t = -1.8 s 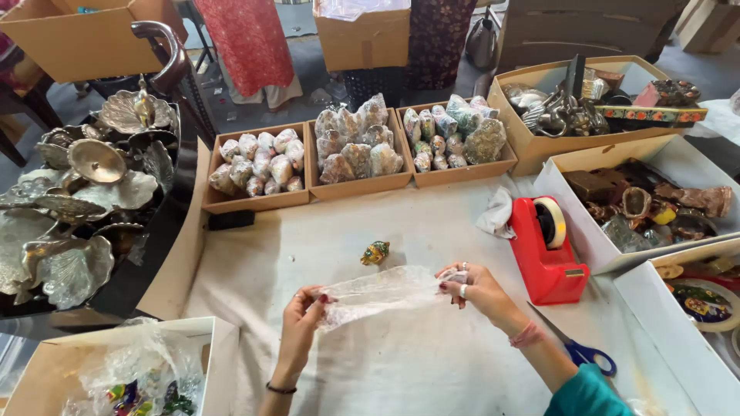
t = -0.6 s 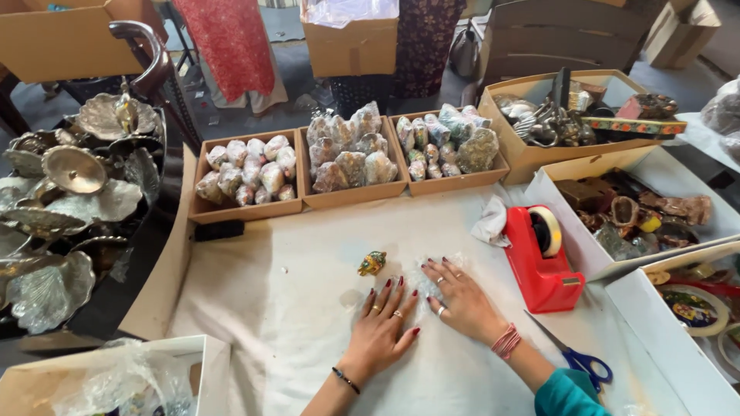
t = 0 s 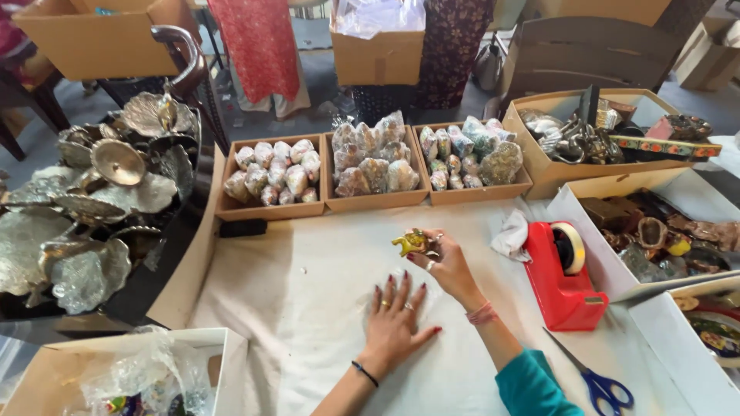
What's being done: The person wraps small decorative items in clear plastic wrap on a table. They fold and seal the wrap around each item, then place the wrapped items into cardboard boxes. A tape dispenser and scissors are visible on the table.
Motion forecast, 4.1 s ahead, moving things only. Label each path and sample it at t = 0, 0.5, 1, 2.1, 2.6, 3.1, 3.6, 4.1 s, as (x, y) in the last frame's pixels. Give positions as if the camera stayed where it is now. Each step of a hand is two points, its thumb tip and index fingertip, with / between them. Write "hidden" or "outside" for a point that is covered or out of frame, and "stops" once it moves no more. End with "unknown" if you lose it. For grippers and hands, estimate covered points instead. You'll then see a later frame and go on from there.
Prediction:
clear plastic wrap sheet: (419, 283) (419, 283) (419, 283) (427, 277) (420, 277) (418, 275) (415, 277) (426, 267)
small gold and green figurine: (412, 243) (408, 278) (408, 281) (422, 283) (412, 287) (414, 289) (409, 290) (418, 288)
left hand: (439, 329)/(421, 283) (431, 318)/(385, 278) (432, 321)/(380, 275) (408, 285)/(408, 279) (412, 272)/(411, 268) (398, 285)/(384, 280) (373, 270)/(371, 262) (416, 292)/(417, 266)
right hand: (412, 254)/(412, 232) (412, 283)/(413, 270) (411, 287)/(414, 268) (418, 290)/(418, 277) (431, 267)/(425, 281) (419, 275)/(418, 275) (416, 278)/(414, 278) (423, 272)/(418, 270)

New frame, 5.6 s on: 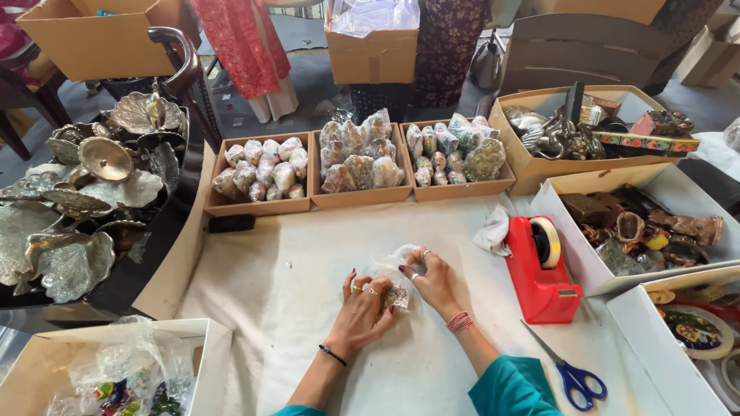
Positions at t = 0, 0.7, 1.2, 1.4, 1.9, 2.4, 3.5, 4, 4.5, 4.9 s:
clear plastic wrap sheet: (393, 280) (390, 283) (375, 298) (373, 295) (377, 282) (375, 290) (375, 283) (377, 291) (381, 292) (374, 288)
small gold and green figurine: (394, 297) (393, 298) (375, 301) (373, 298) (382, 286) (379, 295) (375, 287) (381, 297) (384, 297) (376, 293)
left hand: (389, 310)/(388, 283) (391, 307)/(390, 286) (391, 305)/(361, 276) (387, 300)/(358, 271) (385, 299)/(387, 281) (337, 270)/(366, 266) (385, 292)/(382, 270) (379, 289)/(392, 287) (384, 293)/(387, 280) (375, 290)/(382, 277)
right hand: (403, 269)/(411, 264) (398, 277)/(395, 277) (396, 301)/(392, 297) (392, 318)/(389, 292) (402, 289)/(400, 276) (395, 290)/(393, 285) (396, 290)/(393, 284) (405, 291)/(393, 290) (399, 288)/(396, 282) (392, 302)/(388, 290)

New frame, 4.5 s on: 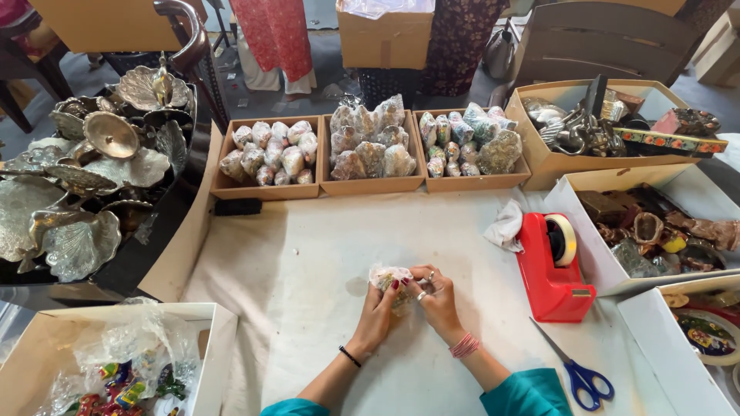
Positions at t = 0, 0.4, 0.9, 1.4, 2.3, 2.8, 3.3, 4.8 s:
clear plastic wrap sheet: (390, 283) (383, 280) (380, 282) (390, 285) (390, 284) (392, 284) (386, 284) (375, 277)
small gold and green figurine: (393, 289) (386, 284) (383, 290) (393, 292) (389, 289) (392, 288) (386, 288) (374, 280)
left hand: (393, 285)/(396, 272) (384, 281)/(392, 268) (374, 279)/(390, 266) (384, 281)/(396, 271) (388, 285)/(390, 271) (395, 284)/(395, 270) (380, 277)/(384, 267) (377, 279)/(378, 273)
right hand: (408, 281)/(406, 275) (402, 295)/(398, 282) (387, 310)/(385, 289) (407, 281)/(404, 277) (420, 280)/(428, 265) (418, 278)/(420, 275) (422, 275)/(422, 272) (394, 300)/(394, 300)

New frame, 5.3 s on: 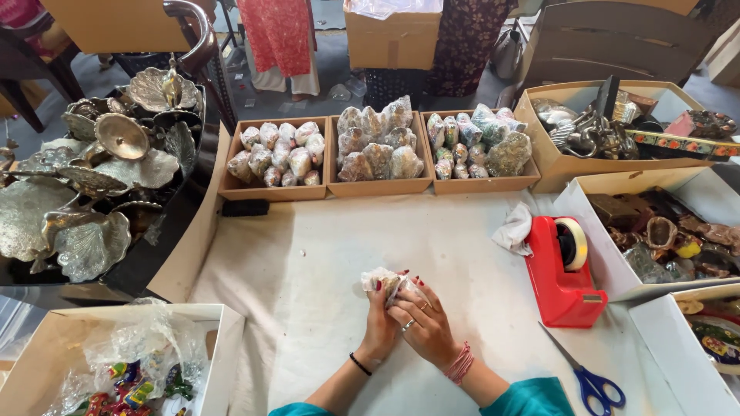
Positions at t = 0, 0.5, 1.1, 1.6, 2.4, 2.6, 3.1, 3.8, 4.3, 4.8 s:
clear plastic wrap sheet: (384, 283) (383, 276) (394, 277) (392, 276) (388, 275) (389, 276) (397, 281) (403, 278) (409, 283) (406, 286)
small gold and green figurine: (384, 285) (383, 279) (396, 281) (394, 280) (389, 280) (390, 281) (397, 284) (401, 282) (406, 286) (406, 288)
left hand: (379, 285)/(404, 273) (388, 283)/(399, 274) (383, 277)/(391, 265) (383, 274)/(391, 266) (385, 276)/(387, 266) (389, 277)/(387, 270) (397, 283)/(396, 267) (406, 289)/(405, 273) (412, 295)/(412, 278) (409, 302)/(408, 274)
right hand: (402, 310)/(391, 309) (405, 311)/(400, 302) (425, 277)/(415, 265) (417, 286)/(415, 280) (411, 289)/(424, 279) (413, 286)/(425, 279) (427, 274)/(425, 264) (415, 286)/(415, 277) (427, 276)/(424, 276) (422, 284)/(420, 279)

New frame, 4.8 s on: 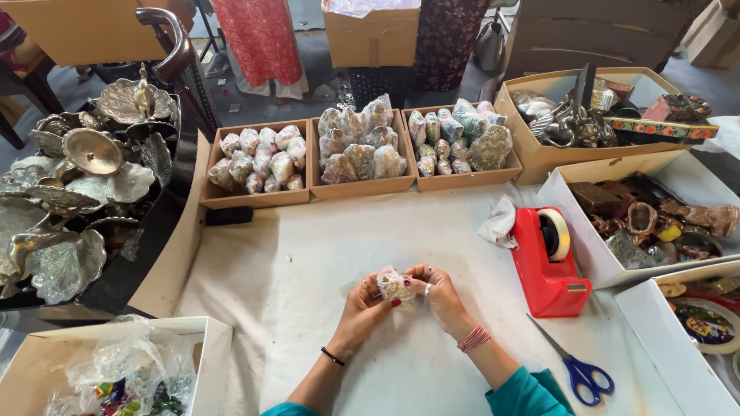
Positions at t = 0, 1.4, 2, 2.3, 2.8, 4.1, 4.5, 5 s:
left hand: (396, 300)/(394, 272) (398, 292)/(400, 278) (388, 295)/(397, 281) (396, 302)/(407, 277) (389, 290)/(375, 255) (395, 291)/(392, 276) stops
right hand: (409, 281)/(407, 276) (395, 295)/(403, 277) (392, 301)/(399, 284) (398, 297)/(404, 283) (390, 296)/(401, 282) (406, 283)/(412, 279) (421, 271)/(414, 256) (407, 279)/(406, 274)

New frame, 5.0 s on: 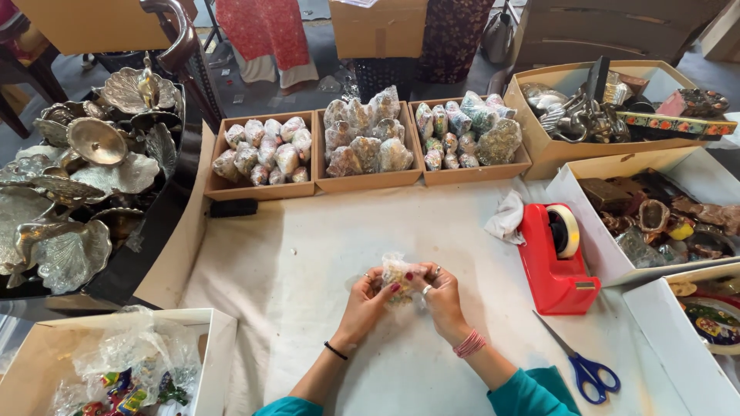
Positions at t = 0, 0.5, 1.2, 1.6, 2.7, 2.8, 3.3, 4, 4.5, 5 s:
clear plastic wrap sheet: (400, 280) (383, 269) (380, 267) (378, 268) (373, 267) (372, 267) (376, 265) (387, 265) (392, 286) (394, 282)
small gold and green figurine: (399, 284) (383, 272) (380, 272) (379, 274) (372, 270) (371, 270) (379, 270) (390, 268) (392, 287) (394, 284)
left hand: (395, 286)/(396, 273) (373, 270)/(379, 260) (367, 263)/(377, 256) (366, 265)/(381, 262) (380, 277)/(385, 263) (379, 277)/(384, 263) (370, 268)/(396, 260) (383, 278)/(389, 258) (404, 305)/(400, 270) (399, 293)/(397, 267)
right hand: (411, 275)/(410, 270) (410, 276)/(408, 273) (410, 278)/(407, 275) (402, 284)/(401, 280) (393, 292)/(391, 284) (391, 293)/(388, 284) (394, 289)/(392, 279) (410, 275)/(410, 272) (407, 286)/(406, 281) (404, 284)/(406, 270)

